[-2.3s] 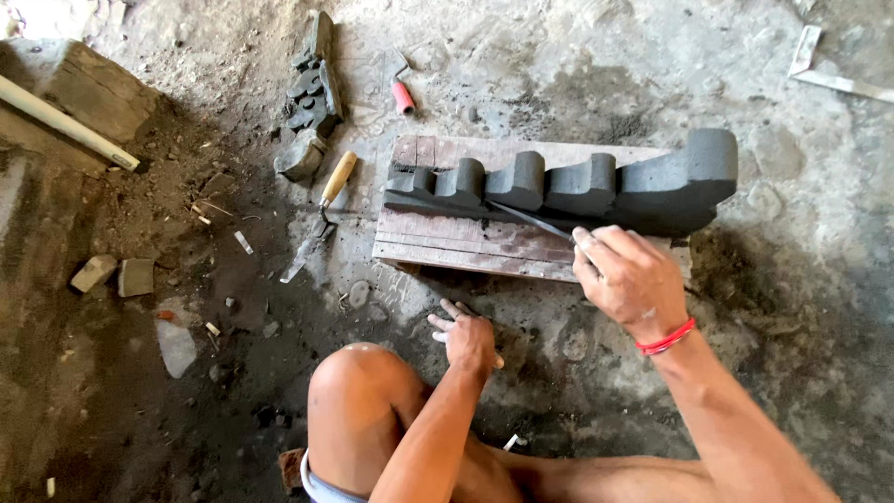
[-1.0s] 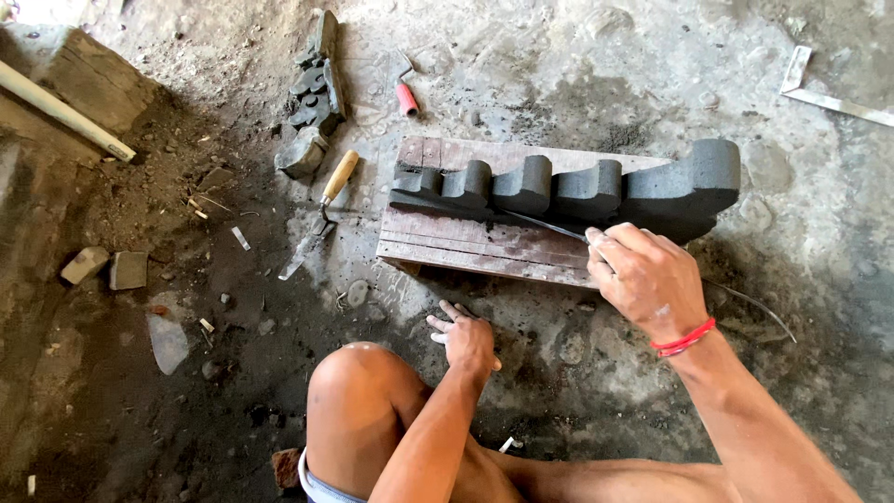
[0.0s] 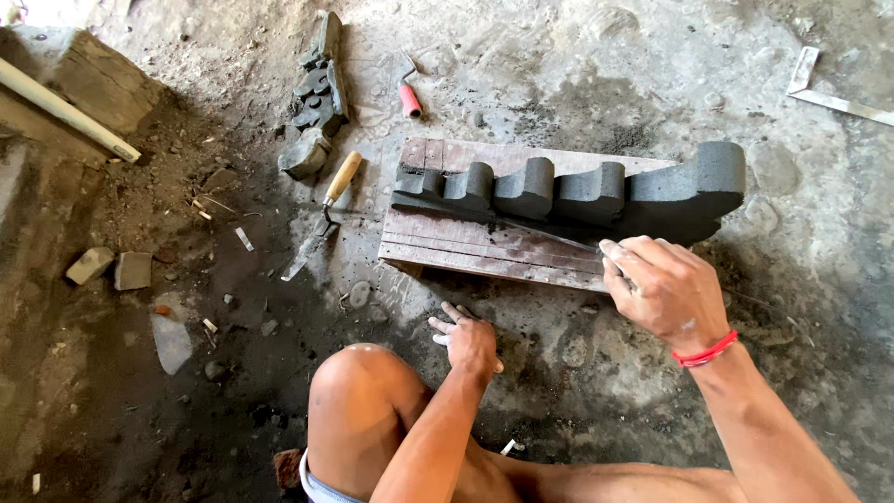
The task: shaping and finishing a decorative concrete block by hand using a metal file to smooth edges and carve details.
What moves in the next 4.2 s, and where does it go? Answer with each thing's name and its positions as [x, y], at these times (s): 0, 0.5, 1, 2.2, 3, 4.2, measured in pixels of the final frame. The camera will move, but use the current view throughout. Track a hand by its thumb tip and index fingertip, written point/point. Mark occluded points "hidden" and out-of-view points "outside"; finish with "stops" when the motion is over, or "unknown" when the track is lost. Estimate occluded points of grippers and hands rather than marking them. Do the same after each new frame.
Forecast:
long thin double-ended metal carving blade: [622, 260] [622, 255] [631, 262] [590, 423] [500, 338] [513, 384]
left hand: [490, 319]/[444, 299] [488, 321]/[443, 301] [490, 317]/[444, 298] [538, 364]/[552, 351] [495, 247]/[501, 248] [498, 243]/[500, 260]
right hand: [614, 266]/[611, 258] [605, 255]/[603, 249] [613, 271]/[614, 266] [569, 413]/[573, 380] [490, 320]/[494, 300] [499, 371]/[508, 349]

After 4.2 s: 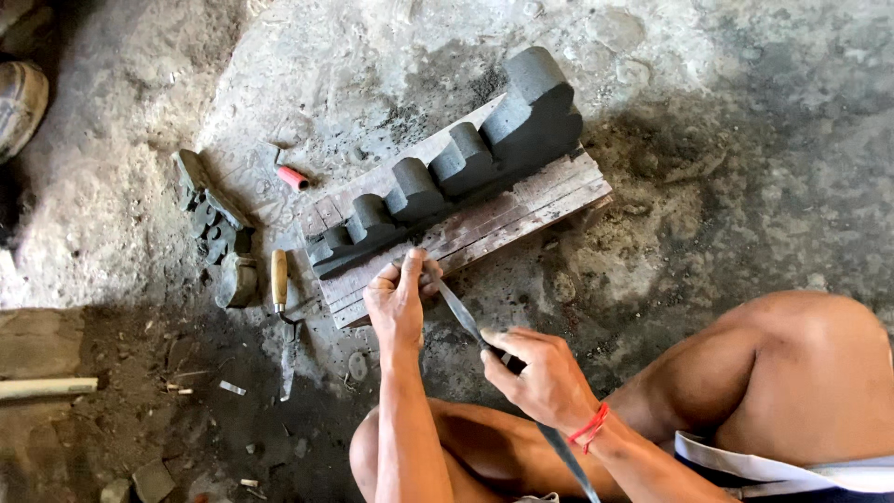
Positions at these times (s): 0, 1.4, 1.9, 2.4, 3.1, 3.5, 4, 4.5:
long thin double-ended metal carving blade: [506, 359] [488, 347] [466, 325] [464, 324] [475, 329] [562, 237] [527, 181] [523, 177]
left hand: [416, 252]/[429, 264] [415, 252]/[431, 262] [417, 254]/[419, 250] [420, 253]/[420, 248] [418, 252]/[433, 258] [446, 272]/[455, 285] [485, 292]/[483, 309] [459, 267]/[471, 295]
right hand: [487, 357]/[483, 333] [467, 343]/[469, 319] [454, 313]/[443, 302] [451, 311]/[440, 299] [457, 328]/[456, 304] [548, 244]/[532, 227] [523, 189]/[516, 186] [524, 185]/[508, 182]

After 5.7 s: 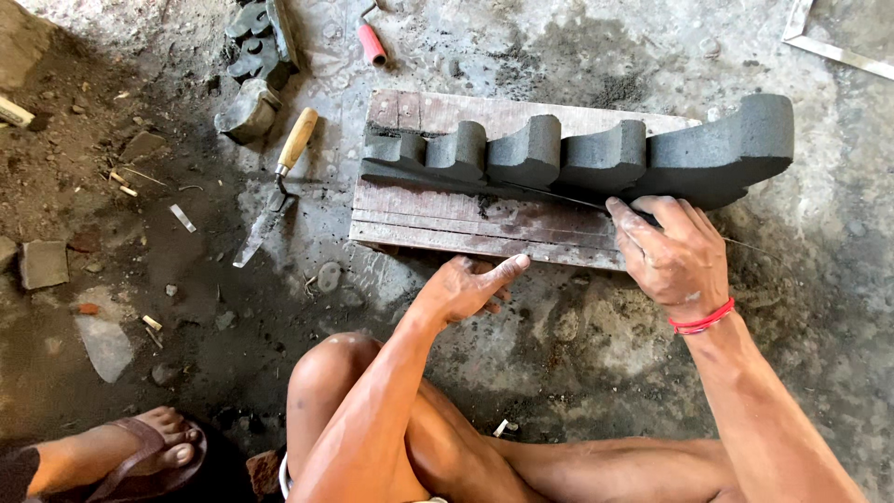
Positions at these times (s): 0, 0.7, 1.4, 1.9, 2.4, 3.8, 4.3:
long thin double-ended metal carving blade: [631, 215] [631, 214] [625, 210] [629, 212] [651, 215] [638, 220] [626, 217]
right hand: [627, 222]/[614, 211] [624, 224]/[612, 201] [632, 222]/[601, 197] [619, 225]/[600, 197] [652, 227]/[626, 202] [649, 235]/[615, 213] [633, 230]/[604, 211]

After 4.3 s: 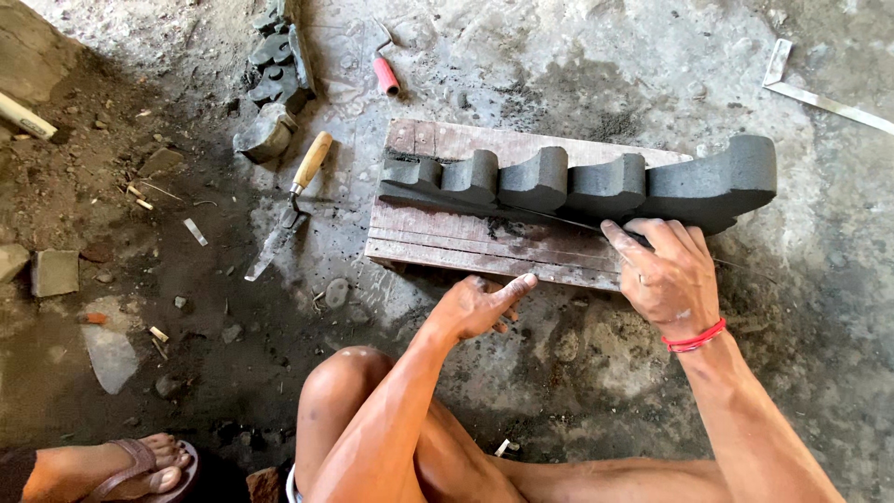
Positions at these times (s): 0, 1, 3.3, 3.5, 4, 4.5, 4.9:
long thin double-ended metal carving blade: [626, 238] [598, 387] hidden outside [608, 486] [589, 359] [615, 349]
left hand: [530, 283]/[510, 314] [523, 295]/[506, 312] [337, 227]/[345, 262] [379, 274]/[374, 265] [589, 306]/[592, 320] [581, 278]/[584, 288] [604, 280]/[602, 296]
right hand: [633, 250]/[606, 232] [576, 379]/[572, 372] unknown

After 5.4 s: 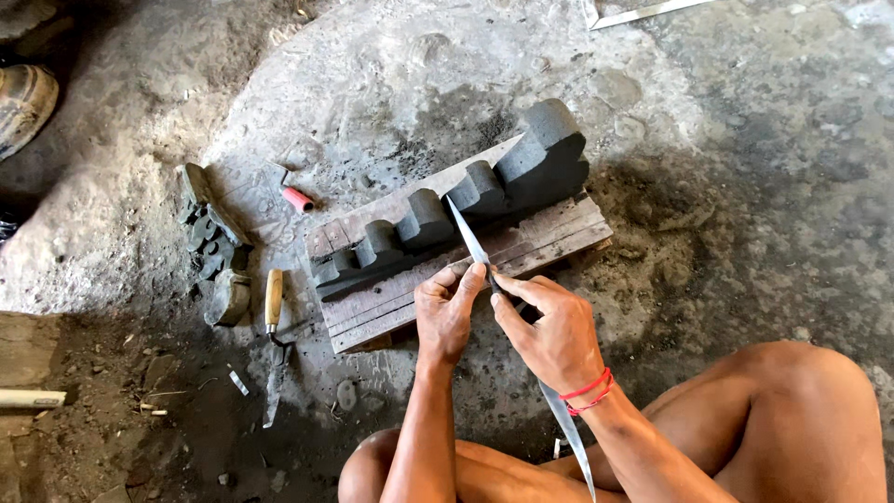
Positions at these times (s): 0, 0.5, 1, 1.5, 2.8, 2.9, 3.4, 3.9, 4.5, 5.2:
long thin double-ended metal carving blade: [514, 305] [507, 299] [547, 381] [516, 342] [509, 336] [508, 336] [507, 335] [505, 334] [503, 335] [494, 335]
left hand: [480, 267]/[489, 277] [479, 264]/[487, 263] [491, 279]/[502, 291] [483, 277]/[488, 278] [473, 271]/[474, 269] stops
right hand: [497, 293]/[492, 277] [490, 290]/[487, 271] [531, 381]/[530, 349] [505, 332]/[496, 314] [493, 320]/[486, 308] [492, 320]/[485, 308] [492, 321]/[485, 308] [491, 320]/[484, 306] [490, 320]/[481, 308] [486, 319]/[476, 306]

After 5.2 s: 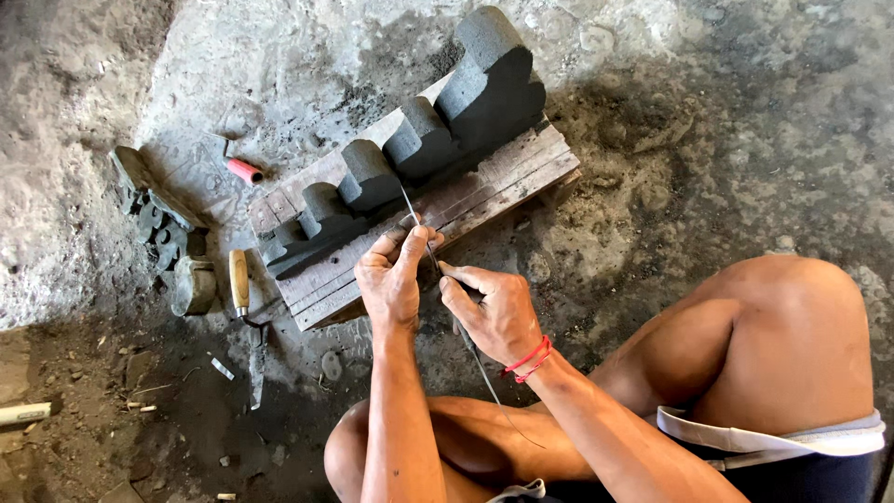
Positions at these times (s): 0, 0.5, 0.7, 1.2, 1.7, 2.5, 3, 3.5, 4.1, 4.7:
long thin double-ended metal carving blade: [458, 293] [454, 291] [453, 291] [482, 317] [472, 297] [507, 323] [504, 325] [481, 292] [481, 287] [480, 284]
right hand: [447, 278]/[436, 266] [444, 275]/[432, 266] [443, 275]/[433, 265] [464, 310]/[459, 285] [452, 291]/[449, 269] [485, 315]/[485, 291] [486, 316]/[478, 301] [463, 286]/[456, 274] [460, 279]/[456, 269] [460, 272]/[455, 263]

